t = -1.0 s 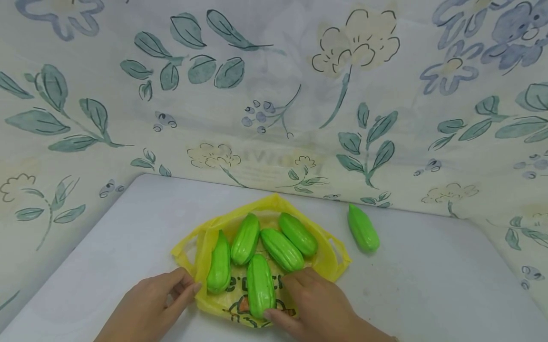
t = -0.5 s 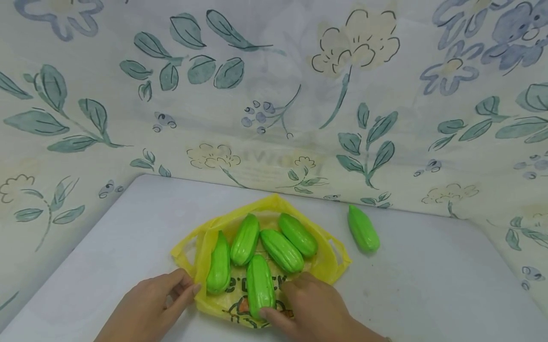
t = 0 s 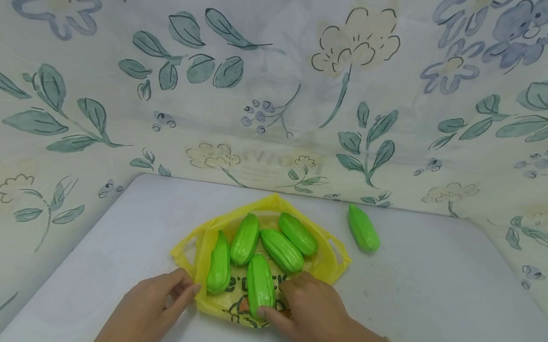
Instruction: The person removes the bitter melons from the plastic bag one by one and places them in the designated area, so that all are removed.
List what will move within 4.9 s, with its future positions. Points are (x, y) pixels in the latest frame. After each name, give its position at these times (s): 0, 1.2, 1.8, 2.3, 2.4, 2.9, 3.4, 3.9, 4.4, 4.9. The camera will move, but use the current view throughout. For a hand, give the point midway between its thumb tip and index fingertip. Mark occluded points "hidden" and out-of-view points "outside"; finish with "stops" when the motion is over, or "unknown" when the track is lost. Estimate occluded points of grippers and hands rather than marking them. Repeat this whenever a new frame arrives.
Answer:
green bitter melon: (261, 286) (265, 283) (268, 283) (269, 283) (269, 283) (270, 283) (270, 283) (272, 280) (276, 275) (278, 274)
right hand: (259, 310) (261, 302) (265, 302) (267, 301) (267, 301) (267, 301) (268, 299) (270, 295) (273, 289) (277, 288)

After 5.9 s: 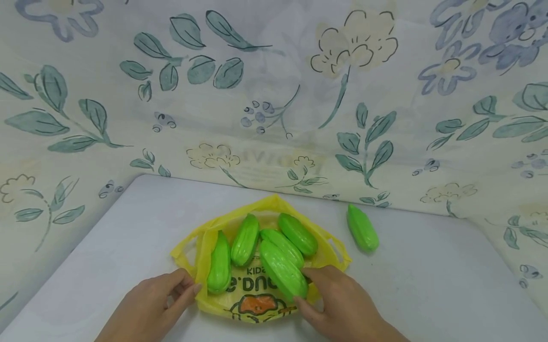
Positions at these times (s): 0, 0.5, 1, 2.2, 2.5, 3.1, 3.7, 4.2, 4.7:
green bitter melon: (283, 271) (289, 271) (296, 270) (301, 268) (304, 268) (307, 267) (312, 267) (316, 267) (320, 266)
right hand: (282, 284) (288, 284) (293, 284) (300, 282) (301, 284) (305, 282) (309, 283) (314, 282) (318, 281)

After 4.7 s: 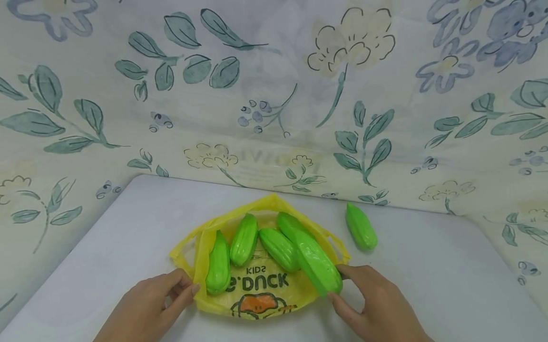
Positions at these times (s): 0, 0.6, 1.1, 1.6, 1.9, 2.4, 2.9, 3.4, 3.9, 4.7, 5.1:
green bitter melon: (319, 265) (328, 262) (333, 260) (338, 257) (341, 255) (346, 252) (350, 250) (353, 248) (356, 247) (367, 242) (374, 238)
right hand: (316, 280) (325, 279) (330, 278) (335, 276) (338, 274) (343, 272) (347, 270) (350, 269) (353, 268) (362, 261) (369, 257)

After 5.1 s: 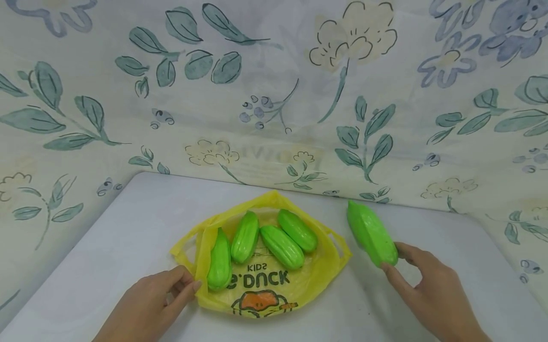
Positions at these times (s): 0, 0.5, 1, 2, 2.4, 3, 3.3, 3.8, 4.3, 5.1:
green bitter melon: (376, 236) (383, 233) (388, 231) (393, 230) (395, 229) (395, 228) (395, 227) (394, 226) (391, 225) (389, 226)
right hand: (371, 254) (377, 251) (381, 248) (386, 247) (387, 245) (387, 241) (388, 239) (387, 239) (384, 238) (381, 237)

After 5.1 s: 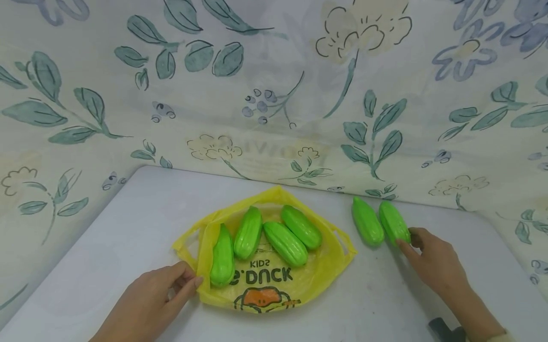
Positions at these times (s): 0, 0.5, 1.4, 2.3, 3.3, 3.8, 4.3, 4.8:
right hand: (387, 234) (384, 235) (383, 236) (385, 236) (385, 234) (373, 235) (360, 240) (348, 247)

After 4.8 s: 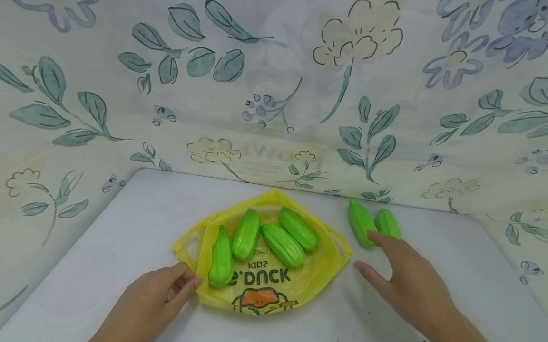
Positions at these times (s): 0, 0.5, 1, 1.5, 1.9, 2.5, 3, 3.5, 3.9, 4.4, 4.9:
right hand: (344, 247) (334, 251) (329, 254) (323, 258) (317, 261) (313, 261) (303, 262) (291, 260) (283, 258) (280, 255) (278, 253)

